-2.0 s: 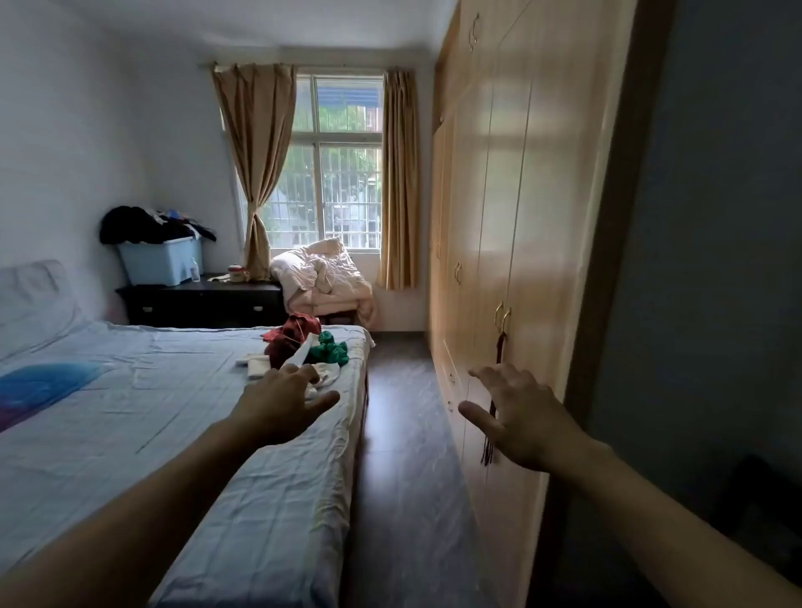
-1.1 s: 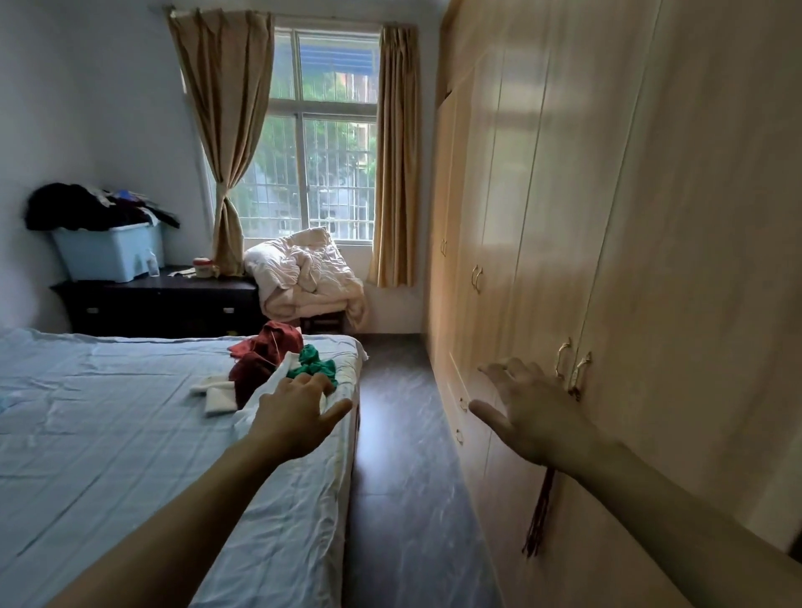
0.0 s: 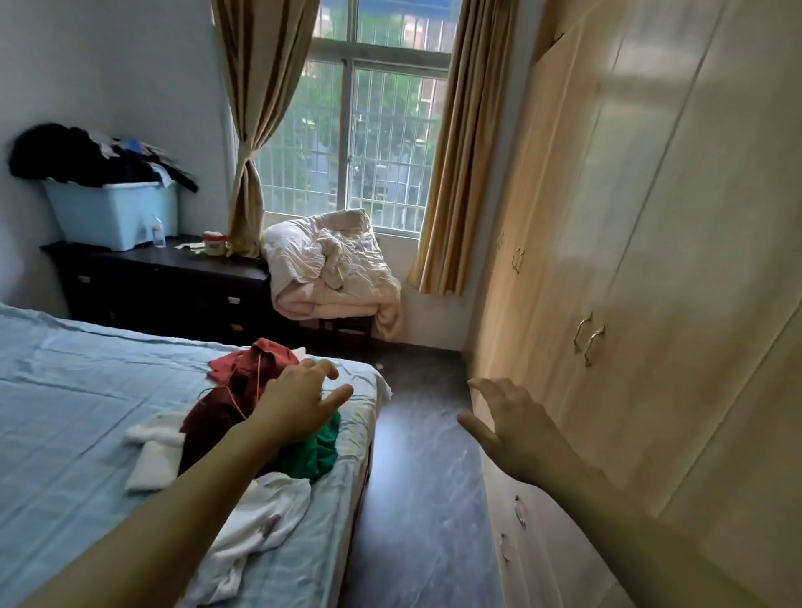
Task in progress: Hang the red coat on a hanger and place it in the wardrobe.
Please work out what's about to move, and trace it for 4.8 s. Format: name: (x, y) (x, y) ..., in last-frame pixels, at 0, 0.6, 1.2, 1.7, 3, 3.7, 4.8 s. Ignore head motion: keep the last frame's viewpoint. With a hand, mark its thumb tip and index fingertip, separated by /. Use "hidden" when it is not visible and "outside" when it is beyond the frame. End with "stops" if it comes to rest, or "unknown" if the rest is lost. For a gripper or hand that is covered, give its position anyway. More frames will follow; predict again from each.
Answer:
left hand: (351, 387)/(337, 378) (397, 306)/(383, 311) (374, 274)/(364, 277) (340, 275)/(330, 280) (285, 323)/(275, 332) (270, 345)/(262, 355) (287, 385)/(274, 386)
right hand: (458, 409)/(469, 377) (454, 307)/(460, 298) (412, 267)/(413, 262) (367, 260)/(362, 257) (298, 289)/(288, 297) (268, 320)/(256, 323) (261, 361)/(234, 359)

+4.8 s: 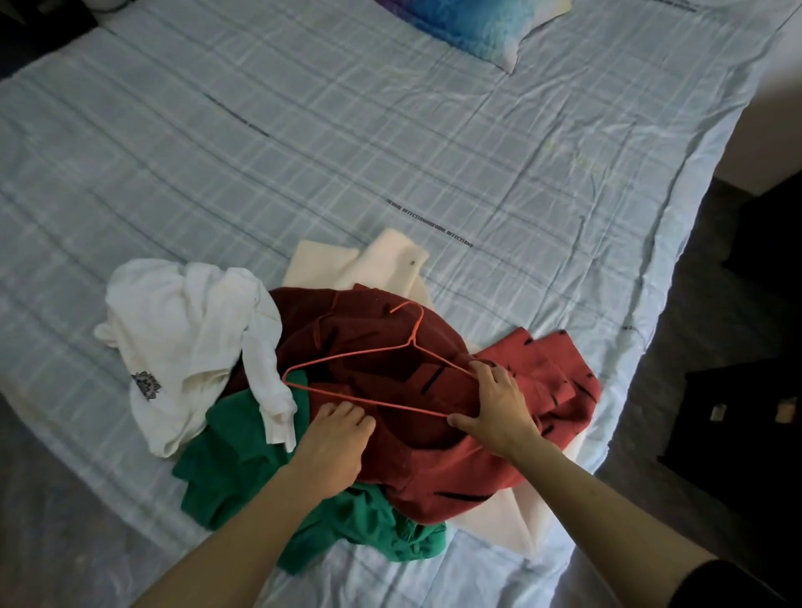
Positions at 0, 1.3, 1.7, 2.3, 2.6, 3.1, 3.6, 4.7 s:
red coat with black dashes: (420, 420) (404, 415) (398, 416) (405, 413) (412, 411) (415, 412) (444, 406) hidden
orange wire hanger: (407, 355) (419, 366) (418, 364) (419, 368) (418, 369) (389, 357) (372, 246) hidden
left hand: (354, 468)/(366, 437) (276, 408)/(288, 394) (326, 330)/(318, 330) (341, 400)/(335, 370) (355, 404)/(347, 380) (358, 377)/(358, 377) (319, 281)/(323, 284) unknown
right hand: (446, 418)/(472, 361) (493, 392)/(482, 395) (481, 404)/(477, 406) (502, 438)/(521, 397) (522, 460)/(529, 425) (517, 407)/(526, 415) (593, 308)/(588, 297) unknown

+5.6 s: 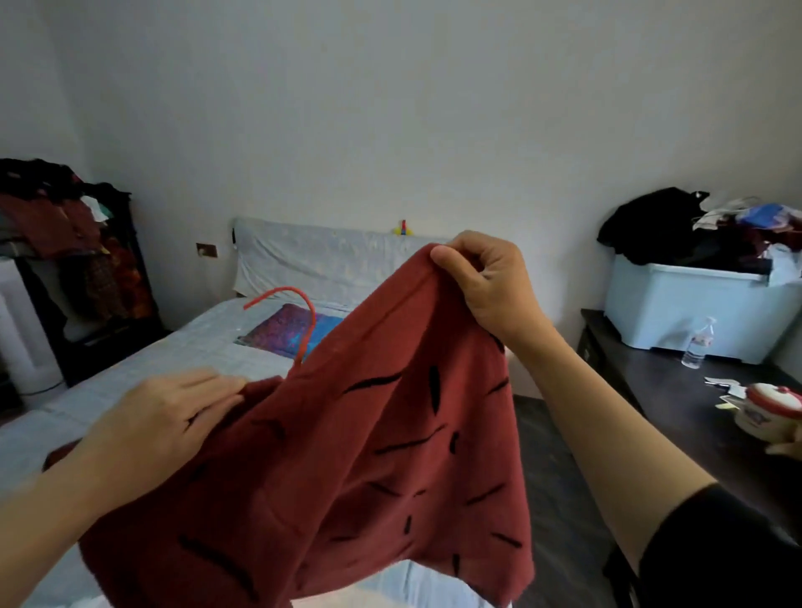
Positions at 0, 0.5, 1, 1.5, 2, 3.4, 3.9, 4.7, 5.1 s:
red coat with black dashes: (363, 464) (359, 505) (380, 512) (371, 536) (400, 538) (342, 514) (370, 517) (347, 519) (337, 502)
orange wire hanger: (298, 366) (316, 353) (376, 366) (374, 379) (411, 378) (360, 355) (365, 336) (335, 354) (317, 341)
left hand: (241, 387)/(251, 384) (278, 397)/(291, 385) (343, 436)/(370, 425) (347, 421)/(362, 421) (391, 418)/(414, 422) (284, 380)/(292, 378) (322, 367)/(322, 378) (364, 354)/(353, 377) (342, 346)/(347, 368)
right hand: (435, 249)/(442, 273) (371, 320)/(377, 333) (394, 317)/(402, 352) (345, 441)/(369, 396) (384, 391)/(409, 393) (373, 384)/(395, 394) (404, 353)/(394, 343) (385, 441)/(404, 352) (441, 388)/(436, 315)

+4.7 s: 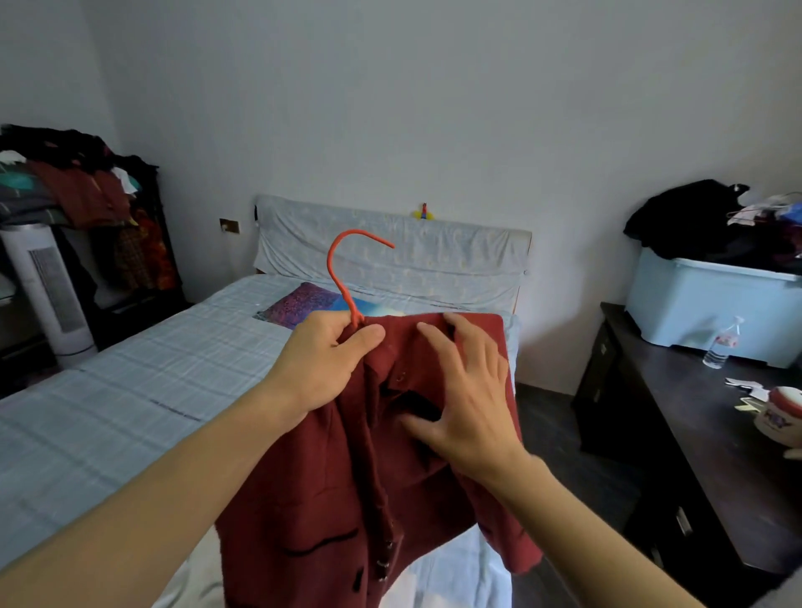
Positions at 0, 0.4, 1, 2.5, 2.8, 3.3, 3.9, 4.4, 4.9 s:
red coat with black dashes: (363, 476) (354, 462) (352, 478) (366, 476) (377, 493) (373, 479) (368, 467) (364, 476) (366, 493)
orange wire hanger: (357, 323) (340, 311) (326, 329) (346, 325) (352, 329) (400, 309) (441, 303) (437, 306) (433, 325)
left hand: (387, 321)/(374, 346) (366, 315)/(369, 336) (351, 348)/(350, 338) (358, 321)/(335, 363) (342, 323)/(331, 364) (329, 337)/(341, 330) (286, 359)/(284, 332) (242, 356)/(255, 341) (242, 390)/(242, 396)
right hand: (402, 409)/(424, 325) (458, 364)/(457, 292) (492, 334)/(458, 312) (391, 342)/(390, 329) (389, 346)/(385, 341) (426, 335)/(425, 331) (457, 335)/(454, 326) (450, 336)/(447, 328) (450, 348)/(445, 346)

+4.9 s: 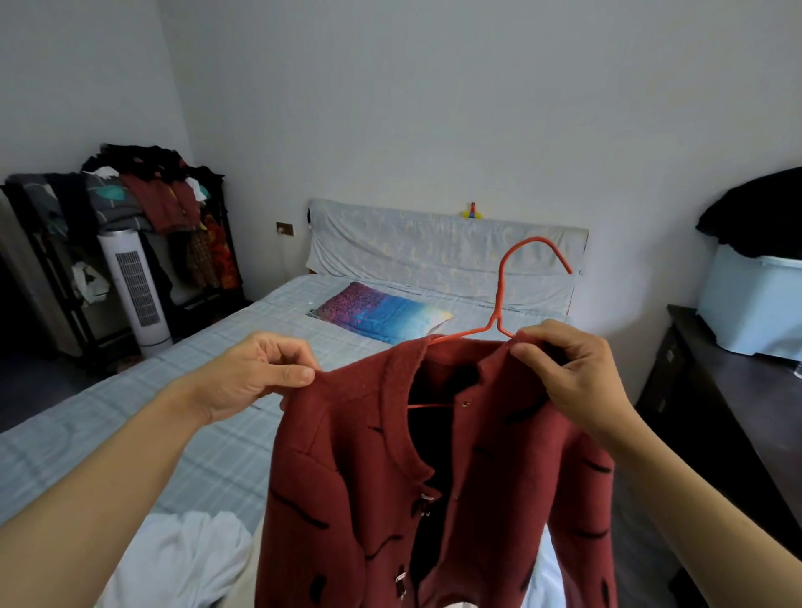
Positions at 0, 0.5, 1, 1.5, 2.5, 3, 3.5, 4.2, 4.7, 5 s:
red coat with black dashes: (432, 483) (426, 489) (427, 486) (415, 484) outside hidden hidden hidden hidden hidden
orange wire hanger: (496, 323) (462, 337) (457, 335) (444, 323) (367, 387) hidden hidden hidden hidden hidden
left hand: (320, 379)/(317, 385) (385, 353)/(390, 356) (383, 366)/(389, 373) (360, 355)/(364, 350) (286, 481)/(288, 478) unknown
right hand: (514, 347)/(510, 345) (480, 355)/(477, 358) (482, 357)/(478, 356) (466, 349)/(463, 344) (437, 402)/(433, 404) unknown

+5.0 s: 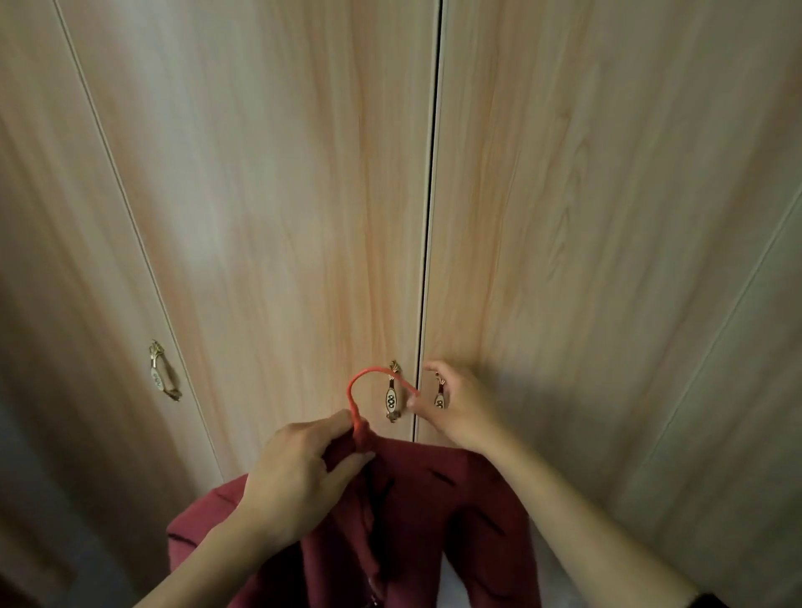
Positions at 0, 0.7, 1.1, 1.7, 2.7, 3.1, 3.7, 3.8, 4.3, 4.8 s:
red coat with black dashes: (370, 527) (234, 557) outside outside outside outside outside outside outside outside
orange wire hanger: (357, 424) (252, 468) (308, 532) outside outside outside (543, 597) (520, 585) (492, 520) (495, 505)
wooden wardrobe door with brass handle: (583, 213) (579, 226) (636, 271) outside outside stops
wooden wardrobe door with brass handle: (276, 219) (276, 219) (276, 219) (276, 219) (276, 219) (276, 219) (276, 219) (276, 219) (276, 219) (292, 190)
left hand: (371, 453)/(362, 448) (245, 508)/(249, 488) (303, 586)/(299, 560) outside outside outside (526, 591)/(518, 480) (479, 521)/(501, 497) (427, 356)/(438, 303) (414, 339)/(425, 318)
right hand: (406, 399)/(420, 365) (410, 415)/(411, 363) (454, 510)/(443, 462) outside outside outside (468, 591)/(481, 555) (452, 580)/(467, 545) (427, 530)/(453, 516) (428, 509)/(445, 500)

